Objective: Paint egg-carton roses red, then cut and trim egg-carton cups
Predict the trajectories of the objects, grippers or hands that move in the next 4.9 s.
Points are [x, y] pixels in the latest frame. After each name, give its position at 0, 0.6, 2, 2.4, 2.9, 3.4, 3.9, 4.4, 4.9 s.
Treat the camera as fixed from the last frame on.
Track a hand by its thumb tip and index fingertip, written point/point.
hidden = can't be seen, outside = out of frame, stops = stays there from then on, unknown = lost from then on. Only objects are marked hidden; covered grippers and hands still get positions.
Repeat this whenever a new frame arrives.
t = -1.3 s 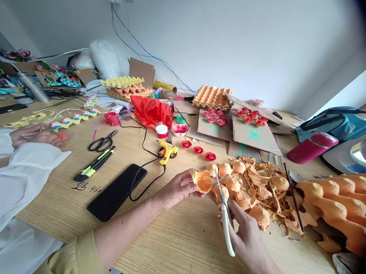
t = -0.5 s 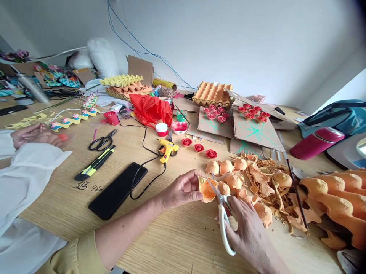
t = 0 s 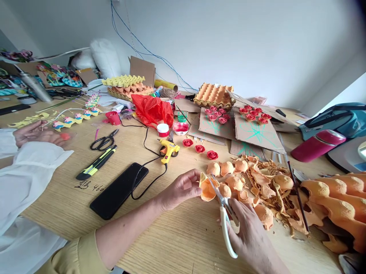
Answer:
left hand: [203, 191]/[204, 184] [206, 195]/[207, 186] [207, 203]/[210, 184] [207, 199]/[209, 182] [208, 207]/[211, 186] [202, 191]/[207, 180] [200, 187]/[206, 178] [205, 198]/[209, 186] [202, 193]/[209, 183]
right hand: [218, 216]/[229, 223] [218, 216]/[229, 222] [220, 213]/[230, 227] [219, 214]/[230, 228] [219, 215]/[224, 222] [218, 214]/[224, 222] [216, 216]/[222, 221] [215, 218]/[223, 221] [219, 215]/[230, 227]

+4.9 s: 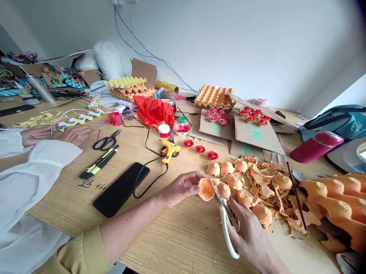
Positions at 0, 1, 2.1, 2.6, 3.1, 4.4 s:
left hand: [202, 191]/[209, 182] [200, 191]/[206, 186] [207, 202]/[209, 182] [209, 207]/[210, 188] [202, 190]/[207, 181] [205, 190]/[209, 189]

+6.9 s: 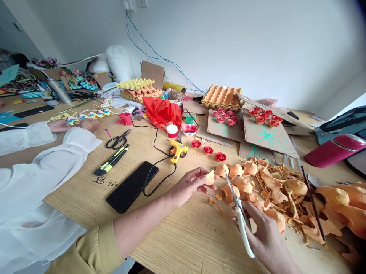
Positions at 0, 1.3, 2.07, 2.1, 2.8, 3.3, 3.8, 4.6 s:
white-handled scissors: [239, 209] [233, 209] [233, 212] [233, 213] [233, 214] [232, 213] [233, 215] [245, 210]
orange egg-carton cup: [209, 178] [213, 185] [215, 189] [215, 189] [216, 189] [215, 190] [216, 191] [216, 185]
left hand: [210, 178]/[209, 179] [220, 194]/[220, 184] [221, 203]/[224, 189] [221, 203]/[224, 189] [217, 197]/[224, 183] [220, 200]/[226, 184] [219, 199]/[222, 181] [214, 192]/[220, 174]
right hand: [232, 216]/[239, 224] [230, 218]/[242, 226] [229, 221]/[240, 225] [230, 221]/[241, 226] [230, 222]/[242, 231] [229, 221]/[241, 228] [229, 220]/[241, 231] [239, 217]/[246, 226]

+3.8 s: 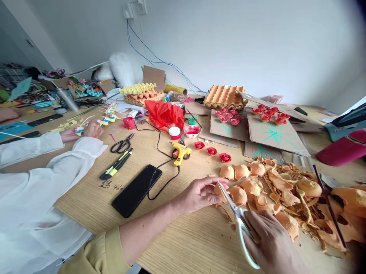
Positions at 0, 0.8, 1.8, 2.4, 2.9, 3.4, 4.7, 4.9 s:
white-handled scissors: [240, 218] [252, 212] [251, 211] [244, 207] [257, 240] [255, 244] [237, 196] [242, 200]
orange egg-carton cup: [221, 193] [220, 186] [213, 184] [200, 169] [202, 171] [203, 172] [207, 179] [208, 183]
left hand: [223, 201]/[227, 182] [218, 193]/[224, 175] [226, 201]/[220, 179] [214, 178]/[207, 165] [212, 179]/[207, 166] [213, 181]/[209, 168] [217, 191]/[214, 174] [218, 195]/[217, 178]
right hand: [236, 223]/[248, 235] [246, 220]/[254, 229] [245, 220]/[248, 219] [243, 220]/[252, 227] [253, 249]/[269, 259] [251, 252]/[269, 263] [233, 206]/[241, 214] [237, 208]/[243, 214]

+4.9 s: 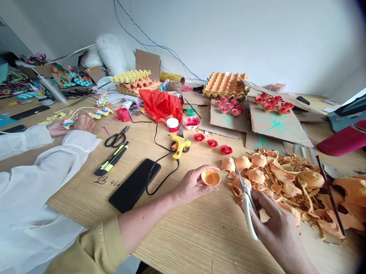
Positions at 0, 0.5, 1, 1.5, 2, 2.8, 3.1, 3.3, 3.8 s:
white-handled scissors: [246, 195] [251, 193] [241, 197] [234, 199] [233, 201] [234, 204] [234, 203] [236, 204] [242, 198]
left hand: [221, 190]/[219, 172] [216, 190]/[215, 162] [218, 186]/[219, 172] [222, 193]/[220, 176] [226, 200]/[223, 182] [224, 200]/[224, 178] [223, 198]/[222, 176] [222, 193]/[223, 174] [215, 182]/[220, 167]
right hand: [241, 203]/[247, 208] [245, 200]/[248, 207] [238, 206]/[244, 209] [234, 209]/[239, 205] [231, 212]/[236, 202] [231, 213]/[245, 218] [232, 212]/[245, 220] [233, 211]/[246, 220] [238, 206]/[251, 216]

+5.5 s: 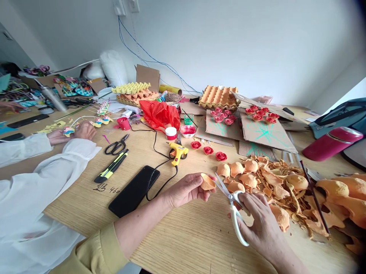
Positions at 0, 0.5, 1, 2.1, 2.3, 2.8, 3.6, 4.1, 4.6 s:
white-handled scissors: [233, 202] [244, 199] [241, 198] [231, 201] [236, 199] [232, 199] [232, 201] stops
orange egg-carton cup: [208, 182] [211, 181] [209, 180] [208, 182] [213, 182] [215, 186] stops
left hand: [202, 178]/[215, 181] [213, 194]/[214, 173] [211, 187]/[214, 172] [203, 176]/[216, 180] [210, 188]/[216, 174] [217, 196]/[217, 180] [218, 199]/[213, 182] [213, 192]/[212, 180] [212, 194]/[212, 182]
right hand: [230, 211]/[237, 211] [239, 205]/[243, 205] [237, 205]/[242, 207] [229, 210]/[237, 213] [232, 207]/[240, 211] [229, 207]/[233, 203] [229, 209]/[240, 215] [232, 212]/[244, 221] [231, 210]/[241, 217]

